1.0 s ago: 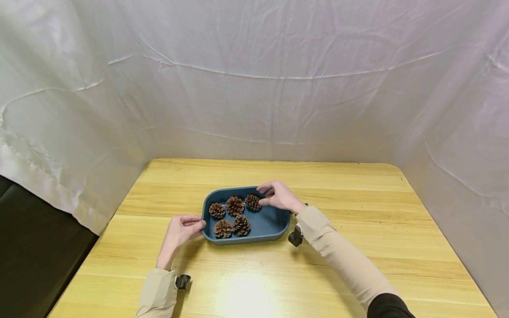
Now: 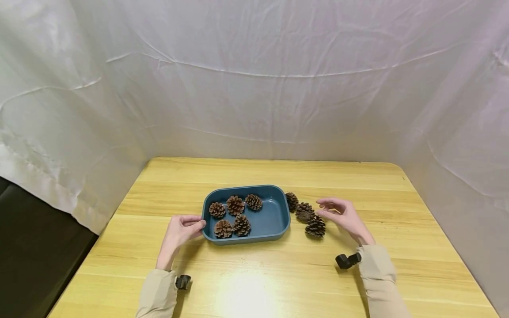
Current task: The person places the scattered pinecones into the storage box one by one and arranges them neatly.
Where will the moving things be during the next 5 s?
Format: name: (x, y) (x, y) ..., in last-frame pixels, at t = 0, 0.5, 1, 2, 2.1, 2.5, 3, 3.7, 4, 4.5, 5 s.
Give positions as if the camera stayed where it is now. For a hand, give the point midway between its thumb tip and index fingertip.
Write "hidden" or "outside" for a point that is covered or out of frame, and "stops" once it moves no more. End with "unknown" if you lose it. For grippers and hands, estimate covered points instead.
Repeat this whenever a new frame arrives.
large brown pinecone: (315, 227) (315, 227) (315, 228) (317, 227) (317, 228) (316, 228) (317, 228) (318, 226) (316, 223) (314, 217) (310, 213)
right hand: (319, 208) (323, 216) (321, 223) (323, 224) (323, 224) (323, 224) (323, 224) (323, 222) (322, 218) (319, 213) (316, 209)

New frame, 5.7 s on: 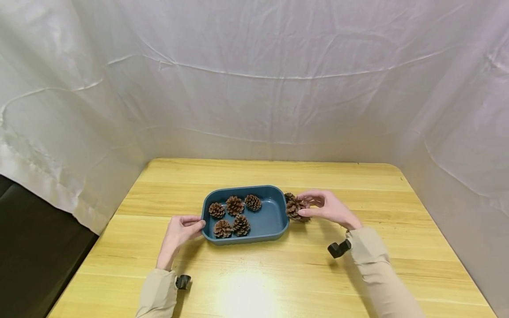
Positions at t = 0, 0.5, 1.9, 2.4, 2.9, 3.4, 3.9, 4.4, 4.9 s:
large brown pinecone: (296, 208) (283, 210) (267, 217) (263, 219) (261, 221) (259, 223) stops
right hand: (300, 205) (285, 207) (267, 214) (264, 215) (262, 217) (260, 218) (259, 217) (260, 215) (267, 205)

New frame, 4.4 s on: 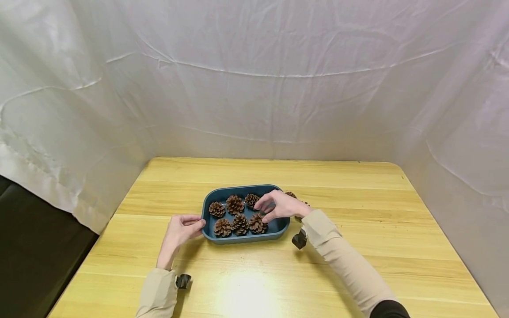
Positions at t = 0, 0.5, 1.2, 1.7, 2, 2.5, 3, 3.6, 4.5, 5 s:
right hand: (260, 214) (268, 205) (305, 197) (307, 199) (307, 199) (306, 201) (305, 203) stops

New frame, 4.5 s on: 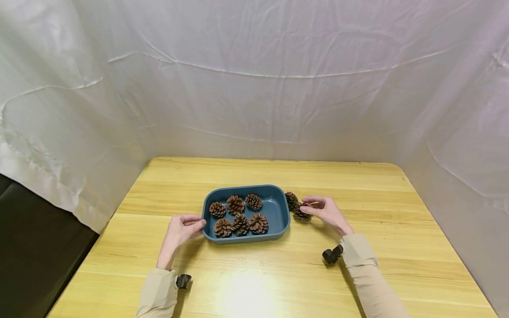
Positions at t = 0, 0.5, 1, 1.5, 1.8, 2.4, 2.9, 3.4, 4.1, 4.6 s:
brown pinecone: (302, 213) (303, 212) (303, 211) (303, 207) (302, 204) (298, 199) (290, 195) (282, 195) (275, 196) (273, 195)
right hand: (304, 204) (304, 207) (304, 204) (304, 201) (304, 199) (300, 194) (292, 192) (282, 191) (275, 192) (272, 193)

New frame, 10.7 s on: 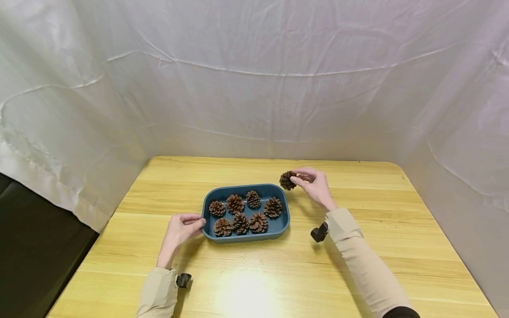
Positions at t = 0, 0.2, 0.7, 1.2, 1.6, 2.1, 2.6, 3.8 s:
dark brown pinecone: (288, 180) (284, 181) (277, 193) (276, 203) (276, 210) (278, 216) stops
right hand: (294, 175) (291, 175) (282, 187) (279, 198) (278, 204) (277, 210) stops

